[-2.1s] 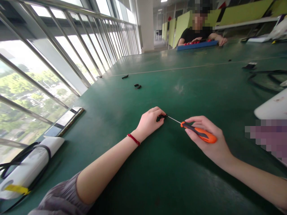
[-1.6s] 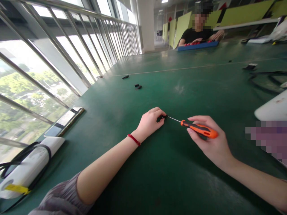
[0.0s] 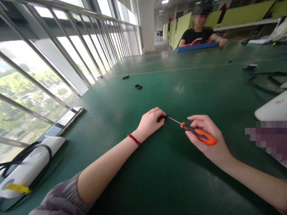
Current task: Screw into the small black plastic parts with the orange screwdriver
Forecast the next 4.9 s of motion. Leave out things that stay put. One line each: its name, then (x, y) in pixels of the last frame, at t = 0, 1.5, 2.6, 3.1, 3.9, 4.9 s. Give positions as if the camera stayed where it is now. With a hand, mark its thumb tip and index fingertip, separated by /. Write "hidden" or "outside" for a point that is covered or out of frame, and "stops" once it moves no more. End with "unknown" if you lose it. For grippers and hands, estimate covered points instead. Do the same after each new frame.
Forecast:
orange and black screwdriver: (196, 133) (246, 141) (193, 124) (194, 124) (195, 129) (195, 129)
left hand: (162, 119)/(166, 118) (163, 119)/(166, 118) (168, 122)/(167, 115) (166, 120)/(169, 113) (163, 117)/(164, 116) (163, 117)/(163, 117)
right hand: (186, 132)/(188, 122) (230, 147)/(232, 136) (185, 126)/(185, 120) (186, 126)/(189, 120) (186, 129)/(186, 127) (186, 130)/(186, 127)

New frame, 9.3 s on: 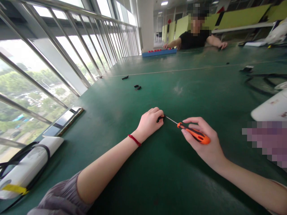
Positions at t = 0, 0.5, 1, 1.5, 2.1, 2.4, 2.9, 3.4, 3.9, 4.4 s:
orange and black screwdriver: (191, 131) (192, 130) (193, 127) (192, 124) (193, 130) (193, 129) (191, 132) (184, 109) (171, 113) (171, 113)
right hand: (183, 131)/(184, 124) (183, 130)/(185, 123) (185, 129)/(188, 122) (186, 129)/(189, 120) (183, 129)/(186, 120) (184, 129)/(188, 119) (183, 131)/(182, 122) (177, 112)/(175, 108) (167, 119)/(165, 114) (168, 118)/(166, 115)

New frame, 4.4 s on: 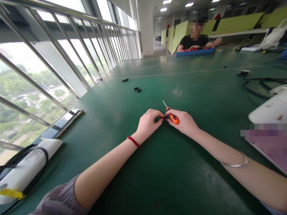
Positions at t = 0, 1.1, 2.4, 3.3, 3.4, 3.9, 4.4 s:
small black plastic part: (162, 118) (163, 116) (161, 121) (75, 121) (79, 120) (78, 120) (80, 119)
left hand: (161, 119)/(164, 119) (161, 117)/(163, 117) (163, 123)/(164, 122) (81, 119)/(79, 119) (83, 119)/(80, 120) stops
right hand: (168, 120)/(166, 117) (167, 119)/(165, 115) (171, 114)/(169, 113) (170, 115)/(168, 115) (170, 116)/(168, 116) (167, 120)/(166, 119) (167, 121)/(165, 120)

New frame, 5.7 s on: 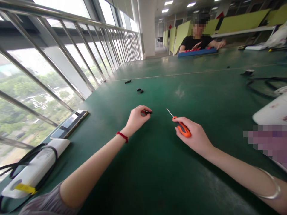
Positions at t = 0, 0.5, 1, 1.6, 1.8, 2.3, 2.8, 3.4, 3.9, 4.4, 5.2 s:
orange and black screwdriver: (180, 125) (191, 125) (193, 127) (192, 128) (192, 128) (196, 127) (197, 128) (196, 122) (196, 122) (196, 127) (196, 125)
small black plastic part: (147, 112) (162, 118) stops
left hand: (149, 115)/(151, 113) (164, 119)/(167, 118) (162, 118)/(165, 116) (162, 118)/(165, 117) (162, 118)/(165, 117) (164, 118)/(167, 117) stops
right hand: (177, 130)/(174, 123) (184, 127)/(182, 122) (187, 129)/(186, 125) (185, 129)/(185, 126) (186, 129)/(185, 126) (190, 126)/(184, 124) (190, 125)/(190, 121) (190, 125)/(192, 120) (190, 125)/(192, 119) (190, 126)/(193, 116) (189, 125)/(190, 122)

